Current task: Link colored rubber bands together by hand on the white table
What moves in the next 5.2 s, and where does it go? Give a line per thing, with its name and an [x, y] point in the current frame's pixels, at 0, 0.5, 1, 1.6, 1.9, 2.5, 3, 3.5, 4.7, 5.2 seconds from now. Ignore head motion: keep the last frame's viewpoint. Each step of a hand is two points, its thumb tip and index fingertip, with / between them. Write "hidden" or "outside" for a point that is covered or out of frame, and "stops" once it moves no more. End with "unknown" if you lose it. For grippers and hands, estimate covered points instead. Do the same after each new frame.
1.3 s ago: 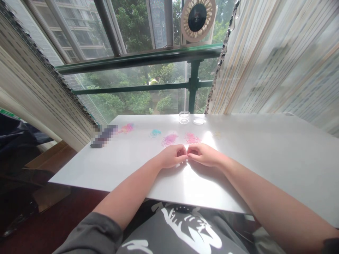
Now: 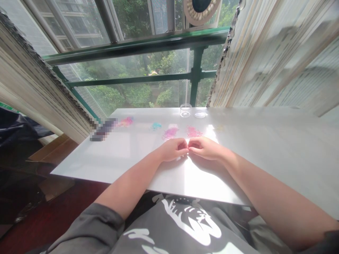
small pink rubber band: [188, 147] [188, 147] [188, 147] [188, 147] [188, 147] [188, 147] [189, 144] [197, 136] hidden hidden
left hand: [187, 151]/[185, 152] [188, 151]/[185, 152] [188, 151]/[185, 152] [188, 150]/[185, 152] [186, 148]/[185, 150] [183, 147]/[183, 149] [183, 146]/[183, 147] [183, 146]/[182, 147] [131, 129]/[128, 126] [128, 128]/[128, 127]
right hand: [192, 150]/[191, 152] [192, 150]/[190, 152] [192, 149]/[191, 152] [192, 150]/[192, 153] [192, 150]/[191, 152] [193, 150]/[191, 152] [194, 146]/[193, 148] [202, 138]/[199, 138] [191, 146]/[193, 150] [192, 145]/[194, 150]

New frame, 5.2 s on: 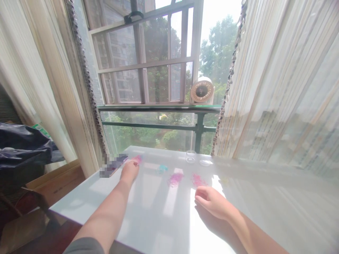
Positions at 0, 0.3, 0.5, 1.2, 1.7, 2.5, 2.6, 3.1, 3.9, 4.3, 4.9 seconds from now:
small pink rubber band: [138, 164] [139, 164] [156, 166] [195, 191] [194, 194] [195, 192] [195, 191] [195, 190] [200, 185] [202, 184] hidden
left hand: [137, 166]/[137, 165] [138, 166]/[141, 164] [155, 168]/[157, 164] [192, 193]/[194, 194] [193, 193]/[193, 193] [194, 192]/[193, 193] [194, 191]/[193, 192] [192, 191]/[192, 192] [189, 190]/[190, 191] stops
right hand: [199, 197]/[201, 204] [199, 197]/[200, 204] [199, 196]/[199, 202] [195, 204]/[198, 202] [195, 197]/[200, 203] [198, 195]/[198, 197] [198, 194]/[199, 196] [199, 195]/[198, 194] [202, 187]/[201, 190] [207, 186]/[203, 186] [199, 197]/[206, 203]

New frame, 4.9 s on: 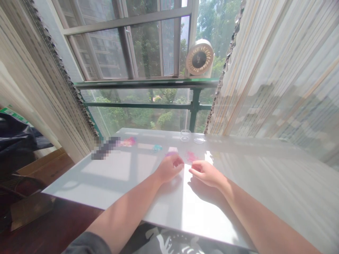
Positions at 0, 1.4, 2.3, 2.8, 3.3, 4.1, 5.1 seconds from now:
small pink rubber band: hidden hidden hidden hidden [145, 148] [153, 150] [186, 160]
left hand: [182, 166]/[182, 167] [145, 151]/[139, 147] [143, 150]/[137, 149] [145, 154]/[145, 152] [143, 152]/[145, 149] [152, 151]/[152, 150] [184, 159]/[186, 159]
right hand: [191, 170]/[198, 175] [190, 171]/[195, 177] [189, 173]/[196, 179] [189, 173]/[196, 178] [189, 170]/[195, 177] [189, 170]/[195, 177] [190, 170]/[189, 170]

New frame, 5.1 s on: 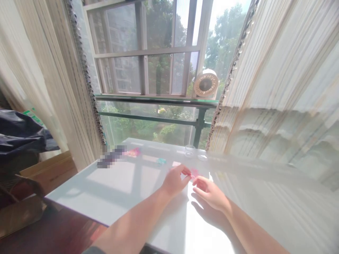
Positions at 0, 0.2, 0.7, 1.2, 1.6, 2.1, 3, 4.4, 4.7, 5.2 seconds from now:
small pink rubber band: [191, 176] [193, 182] [192, 185] [193, 183] [192, 183] [192, 183] [192, 183] [191, 181] stops
left hand: [190, 176]/[191, 175] [189, 182]/[191, 182] [189, 184]/[192, 184] [189, 183]/[191, 183] [189, 183]/[191, 182] [189, 182]/[190, 182] [189, 183]/[189, 183] [187, 178]/[189, 179] stops
right hand: [195, 188]/[194, 188] [194, 187]/[194, 189] [194, 187]/[193, 190] [195, 184]/[196, 190] [195, 184]/[196, 190] [195, 185]/[195, 189] [195, 185]/[196, 190] [196, 185]/[195, 188] [196, 185]/[195, 188] [202, 180]/[200, 181]

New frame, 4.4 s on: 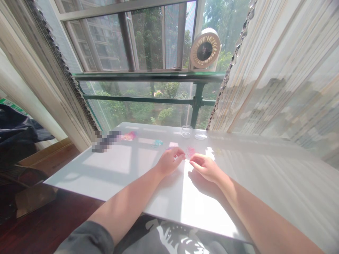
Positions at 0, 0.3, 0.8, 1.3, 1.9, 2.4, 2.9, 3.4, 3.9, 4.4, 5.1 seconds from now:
left hand: [183, 156]/[185, 157] [183, 157]/[185, 158] [184, 158]/[185, 159] [184, 159]/[186, 160] [185, 161]/[186, 162] [186, 163]/[187, 165] [187, 164]/[187, 165] [187, 164]/[187, 166] [187, 165]/[187, 167] stops
right hand: [192, 163]/[191, 165] [192, 162]/[191, 165] [198, 157]/[196, 159] [198, 157]/[196, 159] [192, 165]/[189, 167] [191, 166]/[190, 170] stops

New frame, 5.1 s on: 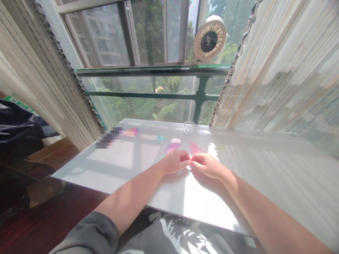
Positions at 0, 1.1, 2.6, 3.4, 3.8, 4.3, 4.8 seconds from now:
left hand: [190, 163]/[189, 164] [190, 163]/[189, 165] [190, 165]/[189, 166] [189, 165]/[188, 166] [189, 164]/[188, 165] [183, 156]/[187, 158] [161, 138]/[164, 138]
right hand: [193, 163]/[193, 168] [193, 163]/[193, 168] [193, 164]/[194, 168] [193, 164]/[193, 167] [193, 164]/[192, 167] [196, 161]/[194, 163] [197, 159]/[196, 159]

